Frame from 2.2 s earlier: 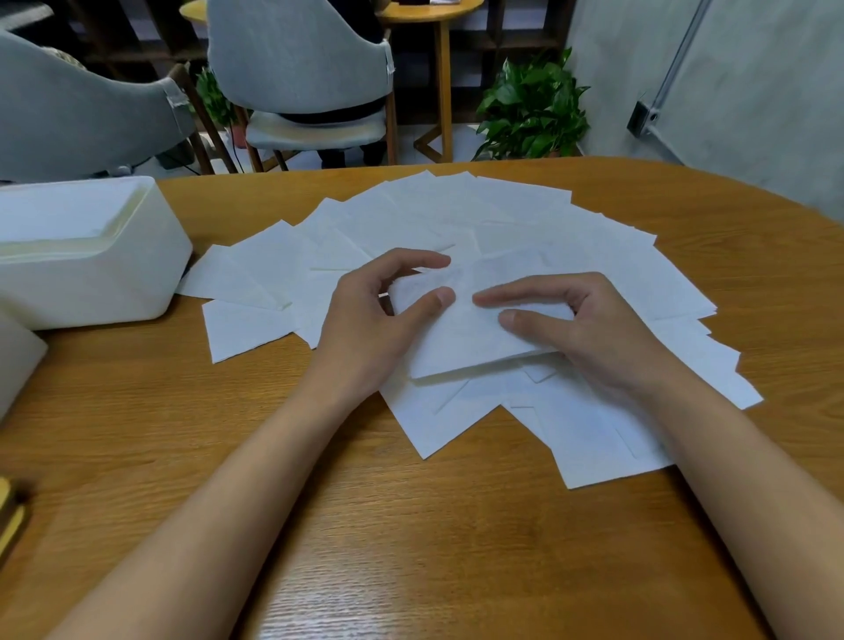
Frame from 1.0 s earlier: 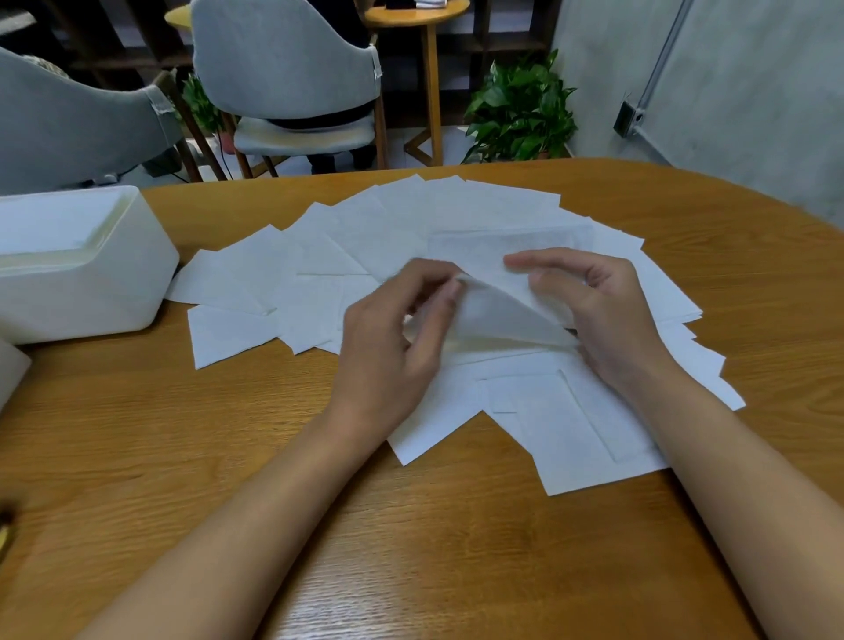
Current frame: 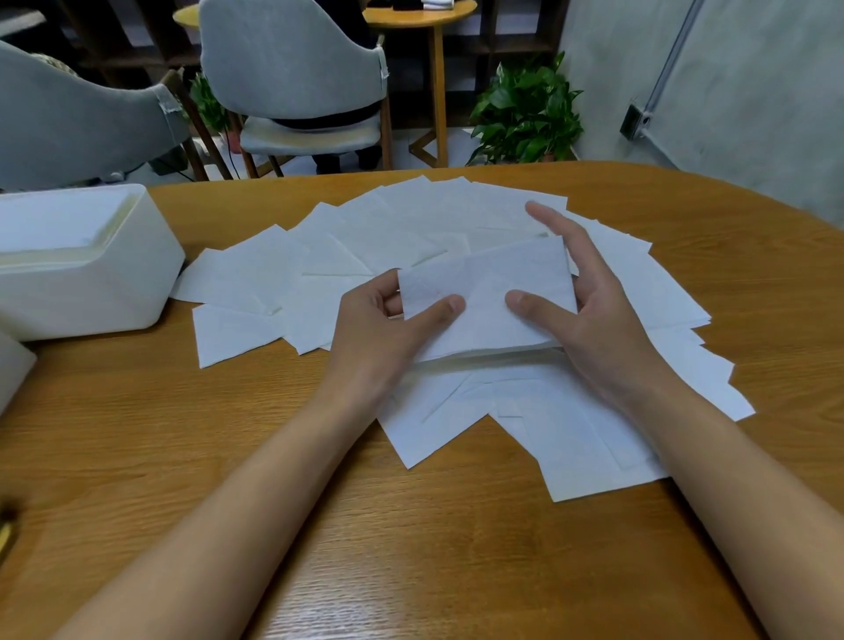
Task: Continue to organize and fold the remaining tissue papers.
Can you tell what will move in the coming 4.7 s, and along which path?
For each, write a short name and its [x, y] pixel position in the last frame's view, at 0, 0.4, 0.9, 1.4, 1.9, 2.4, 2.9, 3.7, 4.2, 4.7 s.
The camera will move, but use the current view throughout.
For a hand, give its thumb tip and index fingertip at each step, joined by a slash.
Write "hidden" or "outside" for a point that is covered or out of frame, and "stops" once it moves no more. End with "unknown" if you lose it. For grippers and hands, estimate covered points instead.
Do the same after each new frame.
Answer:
stack of white tissues: [488, 298] [491, 289] [494, 291] [519, 280] [507, 257] [476, 318] [482, 305] [504, 284] [507, 258] [482, 309]
white tissue sheet: hidden hidden hidden [500, 349] [498, 327] [476, 318] [482, 305] hidden hidden hidden
white tissue sheet: hidden hidden hidden hidden hidden hidden hidden [527, 361] [485, 324] [482, 309]
left hand: [456, 302]/[448, 281] [448, 280]/[415, 235] [445, 291]/[417, 239] [478, 364]/[476, 342] [447, 291]/[455, 290] [445, 281]/[443, 269] [438, 281]/[421, 244] [496, 359]/[498, 357] [444, 280]/[451, 285] [444, 276]/[439, 267]
right hand: [509, 292]/[527, 208] [518, 286]/[531, 236] [520, 303]/[502, 273] [543, 292]/[526, 256] [554, 249]/[504, 278] [500, 311]/[501, 234] [511, 303]/[501, 266] [536, 296]/[511, 264] [539, 260]/[504, 287] [498, 303]/[500, 232]

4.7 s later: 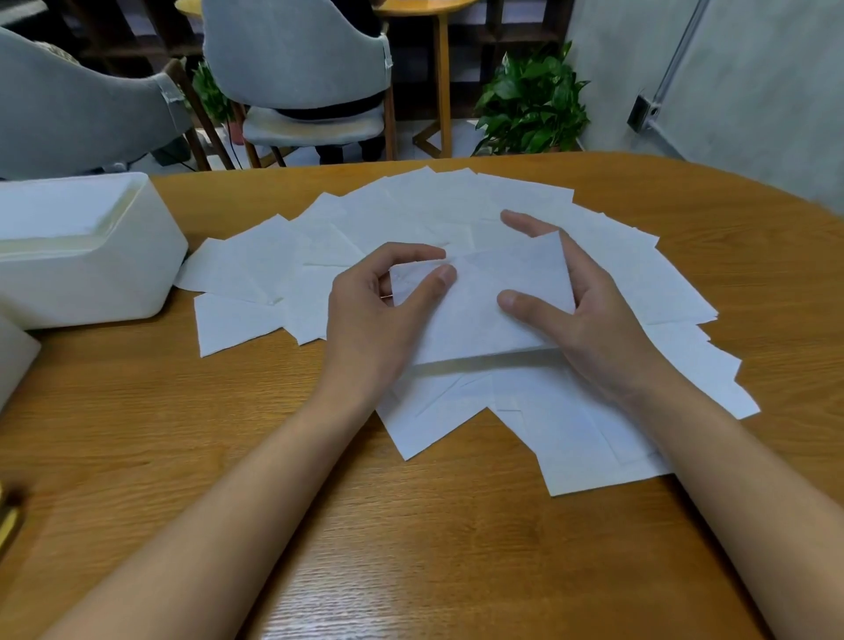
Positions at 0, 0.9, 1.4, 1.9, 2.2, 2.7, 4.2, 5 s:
stack of white tissues: [485, 300] [515, 271] [517, 273] [531, 268] [542, 295] [469, 333] [492, 289] [526, 255]
white tissue sheet: hidden [428, 376] [435, 378] [466, 355] [463, 328] [469, 334] hidden hidden
white tissue sheet: hidden hidden hidden hidden hidden [426, 422] [445, 377] [453, 309]
left hand: [448, 266]/[442, 257] [448, 330]/[456, 296] [461, 343]/[465, 345] [477, 297]/[466, 263] [454, 286]/[444, 249] [468, 293]/[453, 258] [460, 373]/[457, 374] [429, 296]/[425, 281]
right hand: [501, 294]/[504, 221] [539, 284]/[515, 261] [540, 284]/[516, 263] [495, 303]/[488, 308] [496, 307]/[481, 267] [482, 318]/[493, 213] [522, 296]/[497, 271] [509, 287]/[499, 280]

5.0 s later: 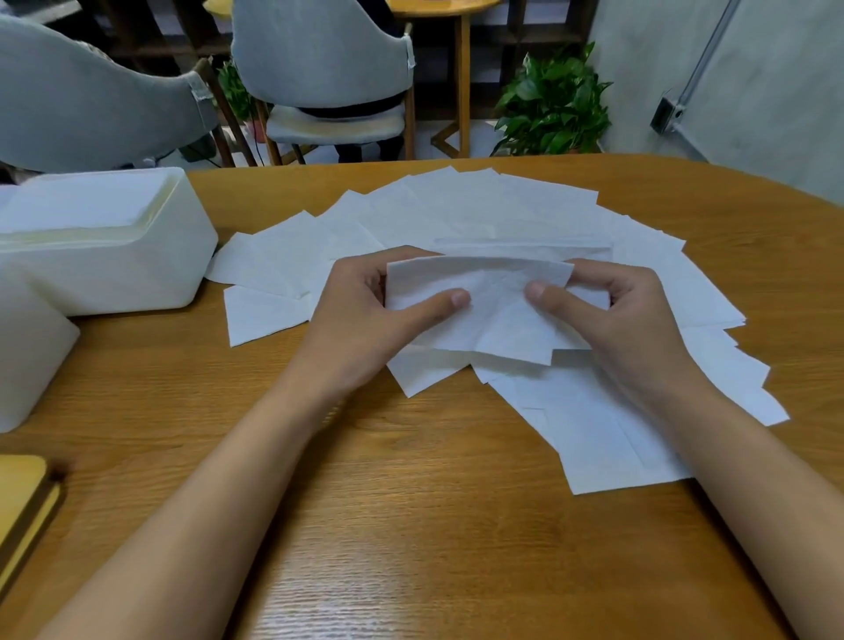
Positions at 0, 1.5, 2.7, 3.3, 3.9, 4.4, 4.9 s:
stack of white tissues: [554, 255] [533, 271] [542, 253] [488, 297] [493, 304] [487, 314] [114, 369]
white tissue sheet: hidden [472, 350] [453, 306] [488, 298] hidden hidden hidden
left hand: [457, 293]/[453, 278] [501, 372]/[491, 330] [381, 248]/[405, 272] [449, 275]/[436, 255] [461, 287]/[422, 220] [458, 302]/[446, 233] [151, 314]/[103, 222]
right hand: [536, 286]/[527, 279] [553, 278]/[532, 260] [530, 278]/[509, 277] [512, 301]/[521, 214] [513, 304]/[561, 196] [489, 304]/[544, 190] [279, 351]/[251, 314]

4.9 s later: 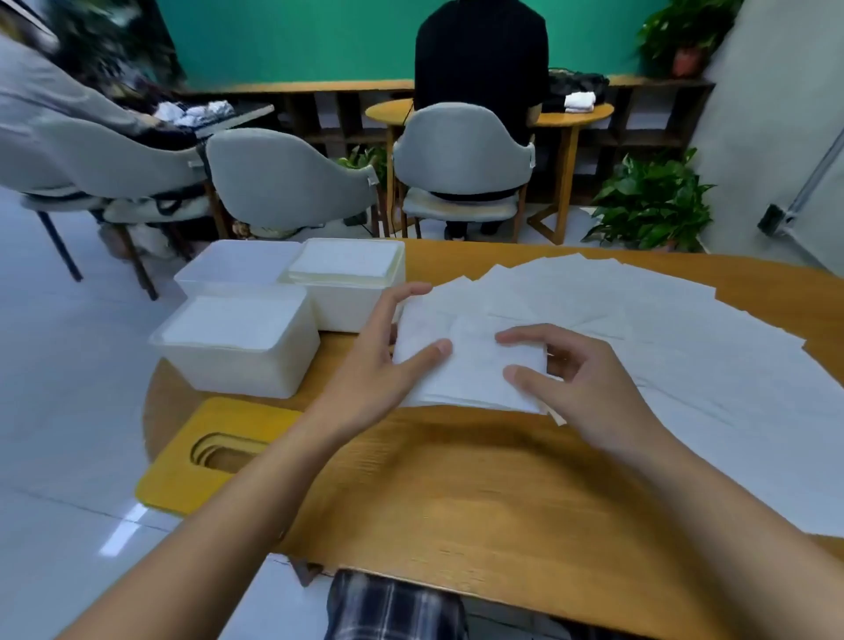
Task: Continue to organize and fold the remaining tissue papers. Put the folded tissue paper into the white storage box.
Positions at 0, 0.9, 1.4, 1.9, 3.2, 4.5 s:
stack of white tissues: [471, 359] [203, 275] [198, 303] [206, 304] [222, 310] hidden
left hand: [451, 335]/[435, 281] [188, 271]/[197, 258] [188, 297]/[203, 287] [196, 311]/[214, 300] [397, 323]/[412, 315] [619, 352]/[622, 327]
right hand: [510, 369]/[500, 343] [258, 288]/[264, 259] [251, 309]/[259, 289] [246, 319]/[264, 297] [427, 347]/[429, 328] [643, 338]/[635, 336]

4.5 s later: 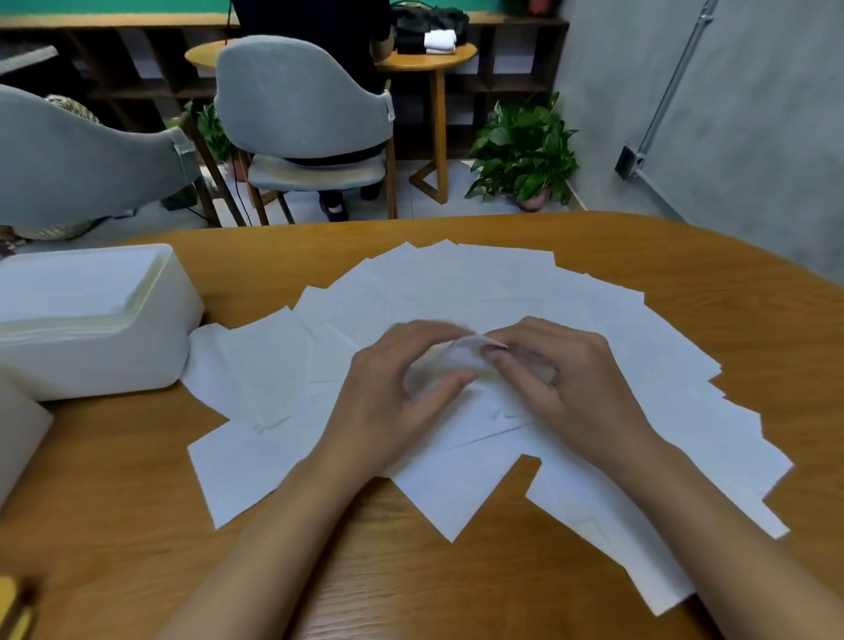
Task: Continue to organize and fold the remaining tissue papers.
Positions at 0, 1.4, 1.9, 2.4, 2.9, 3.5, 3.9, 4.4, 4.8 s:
white tissue sheet: [462, 356] [468, 318] [515, 365] hidden hidden hidden hidden hidden hidden
white tissue sheet: hidden [433, 389] [436, 384] [449, 372] [510, 311] [514, 307] [511, 309] [491, 290] hidden
white tissue sheet: hidden hidden hidden hidden [464, 379] [468, 369] [439, 356] [445, 356] [449, 356]
left hand: [466, 370]/[466, 336] [417, 344]/[437, 339] [424, 360]/[420, 303] [421, 336]/[423, 325] [443, 371]/[443, 337] [450, 348]/[462, 335] [394, 330]/[410, 323] [409, 319]/[408, 310] [424, 330]/[413, 317]
right hand: [490, 349]/[482, 345] [458, 371]/[460, 320] [463, 363]/[456, 337] [467, 366]/[481, 304] [545, 326]/[525, 289] [548, 320]/[525, 283] [544, 321]/[519, 285] [519, 318]/[481, 326] [474, 351]/[467, 329]

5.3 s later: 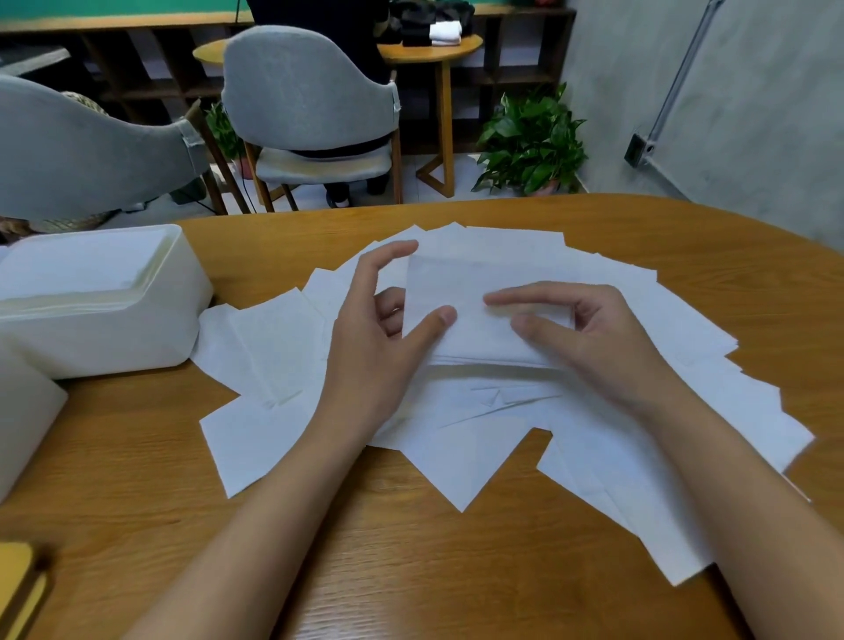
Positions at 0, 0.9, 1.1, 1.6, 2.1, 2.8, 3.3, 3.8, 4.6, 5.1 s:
white tissue sheet: [485, 313] [550, 280] [519, 272] hidden hidden hidden hidden hidden hidden hidden
white tissue sheet: hidden [536, 346] [523, 337] [507, 331] [516, 314] [542, 288] hidden hidden hidden hidden
white tissue sheet: hidden hidden hidden hidden [520, 385] [544, 349] [513, 327] [516, 325] [549, 295] [516, 278]
white tissue sheet: hidden hidden hidden hidden hidden hidden hidden [528, 397] [584, 376] [529, 341]
left hand: [450, 309]/[413, 251] [489, 337]/[494, 331] [464, 312]/[473, 313] [460, 306]/[447, 285] [484, 323]/[439, 266] [487, 331]/[494, 329] [444, 293]/[459, 293] [453, 295]/[444, 263] [541, 379]/[554, 368] [462, 301]/[474, 299]
right hand: [513, 317]/[493, 290] [577, 286]/[555, 270] [602, 274]/[530, 294] [528, 321]/[520, 291] [546, 321]/[524, 301] [574, 287]/[550, 276] [534, 317]/[529, 298] [543, 315]/[544, 269] [580, 301]/[554, 275] [625, 251]/[528, 288]

